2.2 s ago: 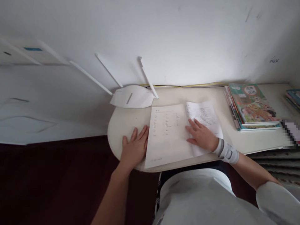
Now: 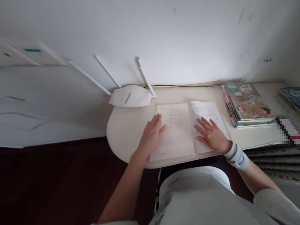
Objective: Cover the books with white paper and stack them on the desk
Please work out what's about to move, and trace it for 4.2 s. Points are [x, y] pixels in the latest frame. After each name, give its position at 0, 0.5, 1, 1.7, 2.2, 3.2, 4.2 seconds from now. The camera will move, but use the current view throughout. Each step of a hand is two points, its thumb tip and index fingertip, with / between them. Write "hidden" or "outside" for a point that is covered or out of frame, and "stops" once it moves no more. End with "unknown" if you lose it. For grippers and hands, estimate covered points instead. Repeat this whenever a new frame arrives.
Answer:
blue physics textbook: [191, 130] [193, 131] [193, 131] [185, 131] [180, 133] [181, 133] [188, 133]
clear plastic book cover: [224, 125] [224, 125] [223, 124] [192, 132] [183, 135] [179, 135] [205, 128]
left hand: [167, 127]/[164, 117] [157, 134]/[152, 123] [201, 146]/[195, 127] [192, 147]/[190, 129] [190, 152]/[181, 131] [149, 142]/[144, 130] [148, 128]/[149, 125]
right hand: [197, 137]/[195, 126] [194, 129]/[192, 120] [226, 116]/[225, 113] [201, 114]/[195, 111] [194, 124]/[189, 116] [200, 116]/[207, 101] [222, 115]/[212, 116]

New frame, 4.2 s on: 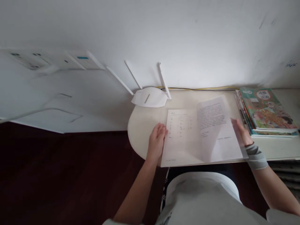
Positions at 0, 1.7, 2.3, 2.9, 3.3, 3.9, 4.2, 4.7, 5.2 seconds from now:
blue physics textbook: [199, 135] [202, 106] [209, 109] [198, 110] [201, 123] [188, 136] [189, 137] [188, 137] [193, 138]
clear plastic book cover: [223, 133] [223, 114] [213, 118] [196, 112] [199, 128] [184, 140] [182, 141] [181, 141] [188, 140]
left hand: [163, 127]/[163, 123] [171, 123]/[164, 103] [194, 150]/[191, 135] [177, 108]/[173, 98] [155, 108]/[172, 99] [169, 128]/[178, 132] [174, 131]/[176, 128] [173, 133]/[180, 133] [182, 140]/[185, 140]
right hand: [236, 120]/[225, 120] [215, 119]/[215, 116] [221, 128]/[219, 113] [209, 120]/[214, 122] [223, 114]/[217, 108] [199, 115]/[204, 106] [171, 140]/[174, 122] [194, 176]/[189, 145] [184, 179]/[182, 153]

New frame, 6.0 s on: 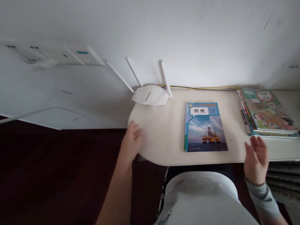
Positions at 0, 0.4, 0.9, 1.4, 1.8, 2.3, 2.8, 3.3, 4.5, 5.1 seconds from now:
blue physics textbook: [204, 126] [202, 127] [212, 133] [213, 133] [217, 131] [218, 130] [213, 130] [211, 131] [206, 130] [206, 131]
left hand: [144, 130]/[138, 121] [178, 131]/[175, 121] [182, 136]/[179, 124] [190, 138]/[194, 131] [195, 140]/[199, 131] [197, 140]/[199, 131] [188, 133]/[188, 125] [181, 136]/[172, 126] [174, 141]/[173, 128] [173, 146]/[177, 132]
right hand: [248, 146]/[255, 135] [180, 139]/[178, 125] [193, 147]/[187, 131] [221, 129]/[223, 119] [229, 128]/[230, 121] [228, 129]/[230, 119] [193, 142]/[190, 126] [185, 132]/[185, 120] [187, 159]/[183, 155] [188, 128]/[184, 122]

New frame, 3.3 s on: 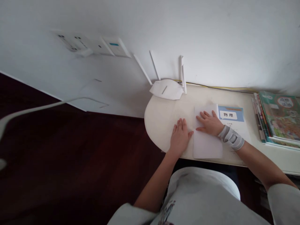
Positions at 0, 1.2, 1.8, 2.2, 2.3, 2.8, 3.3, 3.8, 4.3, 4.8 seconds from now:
blue physics textbook: [220, 132] [216, 130] [216, 130] [215, 130] [215, 130] [215, 130] [213, 131] stops
clear plastic book cover: [179, 128] [179, 128] [179, 128] [179, 128] [179, 128] [179, 128] [179, 128] [179, 128] [171, 128] [176, 125]
left hand: [191, 132]/[184, 121] [185, 135]/[185, 123] [184, 140]/[188, 127] [184, 140]/[188, 128] [188, 140]/[190, 128] [201, 151]/[206, 140] [194, 149]/[198, 139] [198, 153]/[202, 143] [169, 128]/[168, 121] [181, 119]/[185, 113]
right hand: [196, 129]/[197, 117] [196, 154]/[192, 150] [200, 125]/[196, 119] [199, 112]/[197, 106] [198, 111]/[196, 106] [199, 109]/[198, 105] [200, 110]/[200, 103] [200, 124]/[197, 113] [196, 124]/[195, 113] [199, 115]/[202, 104]

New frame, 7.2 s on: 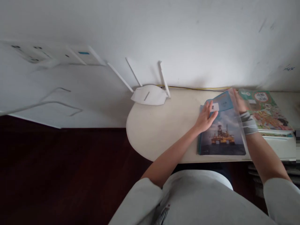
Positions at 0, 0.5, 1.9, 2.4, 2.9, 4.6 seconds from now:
blue physics textbook: [221, 125] [218, 131] [206, 128] [204, 128] [205, 129] [261, 111]
clear plastic book cover: [224, 125] [218, 131] [206, 127] [204, 128] [204, 129] [261, 111]
left hand: [217, 112]/[214, 102] [211, 111]/[209, 105] [192, 129]/[189, 117] [199, 117]/[196, 109] [188, 115]/[183, 108] [248, 110]/[246, 108]
right hand: [231, 90]/[223, 96] [228, 135]/[227, 126] [213, 118]/[214, 109] [202, 119]/[203, 110] [214, 116]/[216, 109] [283, 104]/[276, 112]

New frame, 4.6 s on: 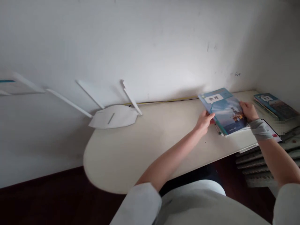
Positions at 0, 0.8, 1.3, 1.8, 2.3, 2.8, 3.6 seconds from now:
clear plastic book cover: hidden hidden [227, 89] [179, 139] [181, 135] [186, 136] [177, 139]
left hand: [215, 112]/[214, 111] [215, 117]/[213, 112] [182, 161]/[186, 150] [166, 150]/[165, 141] [195, 161]/[188, 145] [174, 155]/[175, 146] [182, 155]/[178, 138]

